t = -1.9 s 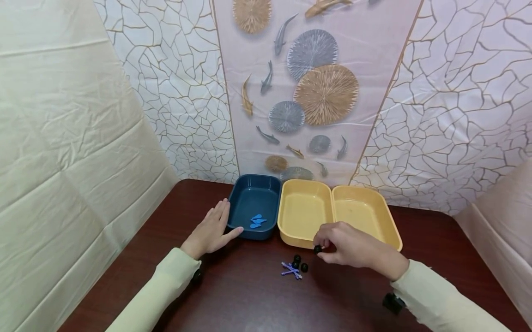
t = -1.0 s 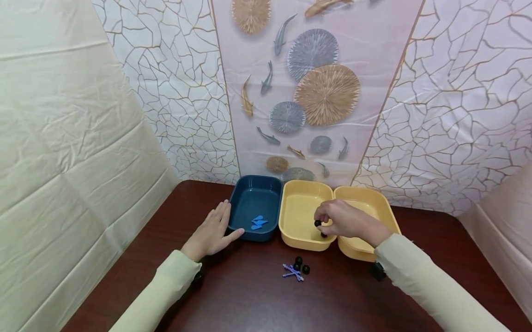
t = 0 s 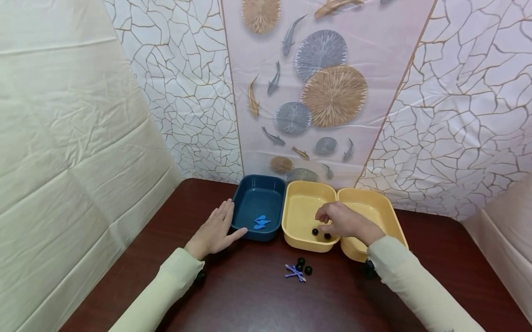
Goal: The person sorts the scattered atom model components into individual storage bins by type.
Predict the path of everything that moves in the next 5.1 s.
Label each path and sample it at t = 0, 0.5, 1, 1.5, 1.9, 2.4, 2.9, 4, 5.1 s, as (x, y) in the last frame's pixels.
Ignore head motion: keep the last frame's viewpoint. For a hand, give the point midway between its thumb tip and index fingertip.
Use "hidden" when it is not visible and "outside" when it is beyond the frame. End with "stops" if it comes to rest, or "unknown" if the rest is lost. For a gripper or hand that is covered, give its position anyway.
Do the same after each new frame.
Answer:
black atom ball: (308, 270) (308, 270) (308, 270) (308, 270) (310, 271) (309, 271) (312, 269) (317, 232) (313, 228)
right hand: (322, 223) (324, 230) (322, 248) (320, 263) (315, 270) (313, 271) (316, 268) (320, 234) (318, 228)

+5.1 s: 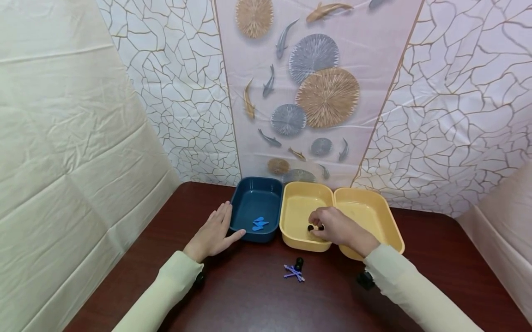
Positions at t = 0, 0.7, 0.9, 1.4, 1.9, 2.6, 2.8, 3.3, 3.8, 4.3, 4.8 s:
black atom ball: (310, 228) (316, 232) (317, 234) (322, 237) hidden hidden hidden hidden hidden hidden hidden
black atom ball: (299, 261) (299, 261) (299, 261) (299, 261) (301, 263) (304, 267) (307, 268) (318, 261) (323, 234) (320, 215) (314, 219)
right hand: (315, 228) (322, 240) (319, 245) (310, 260) (306, 263) (311, 267) (313, 267) (322, 260) (325, 235) (322, 215) (316, 220)

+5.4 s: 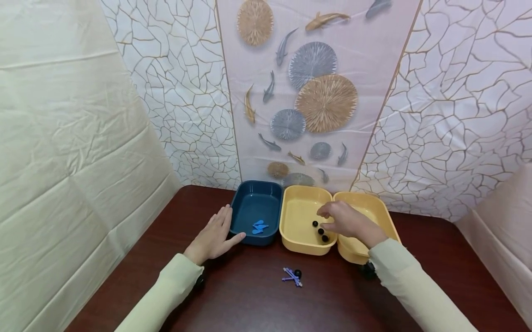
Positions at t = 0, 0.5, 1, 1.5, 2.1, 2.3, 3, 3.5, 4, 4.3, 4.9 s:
black atom ball: (298, 273) (298, 273) (298, 273) (298, 273) (297, 273) (298, 271) (314, 248) (317, 229) (313, 223) (311, 227) (324, 227)
right hand: (323, 220) (323, 237) (314, 259) (304, 271) (300, 273) (302, 270) (317, 249) (321, 231) (315, 226) (314, 229) (315, 230)

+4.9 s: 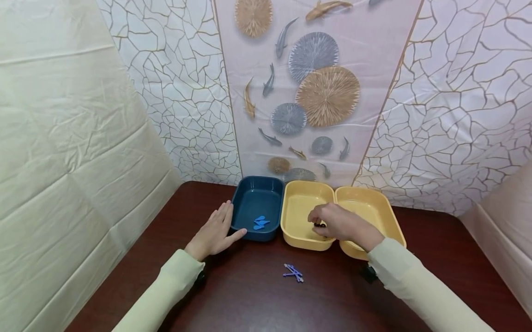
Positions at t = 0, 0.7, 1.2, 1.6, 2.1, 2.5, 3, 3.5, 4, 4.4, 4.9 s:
purple bond stick: (291, 275) (291, 275) (291, 275) (291, 275) (291, 274) (295, 266) (314, 253) (350, 236) (358, 233) stops
right hand: (316, 226) (309, 256) (304, 271) (303, 274) (302, 275) (307, 268) (327, 254) (361, 240) (367, 237) (365, 230) (349, 231)

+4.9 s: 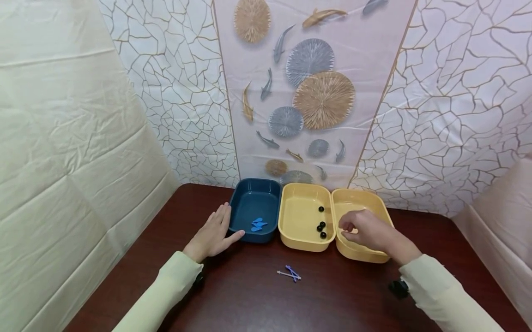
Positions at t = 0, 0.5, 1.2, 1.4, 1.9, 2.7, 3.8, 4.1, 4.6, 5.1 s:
pale gray bond stick: (285, 274) (285, 274) (285, 274) (285, 276) (288, 274) (318, 257) (364, 229) (360, 232) stops
right hand: (346, 231) (321, 255) (303, 277) (303, 278) (306, 275) (337, 259) (376, 233) (372, 234) (362, 228) (333, 247)

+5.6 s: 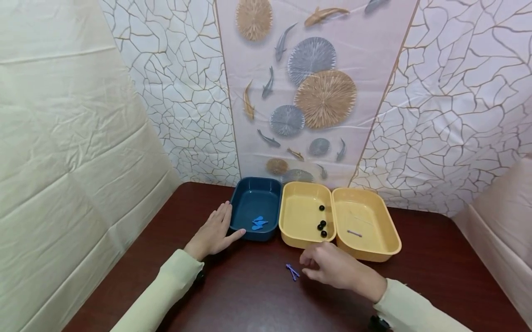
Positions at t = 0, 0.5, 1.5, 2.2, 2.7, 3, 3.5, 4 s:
purple bond stick: (293, 270) (292, 269) (298, 261) (330, 241) (356, 226) (363, 226) (359, 229) hidden
right hand: (307, 266) (301, 273) (307, 263) (339, 243) (364, 229) (369, 228) (365, 230) (351, 226)

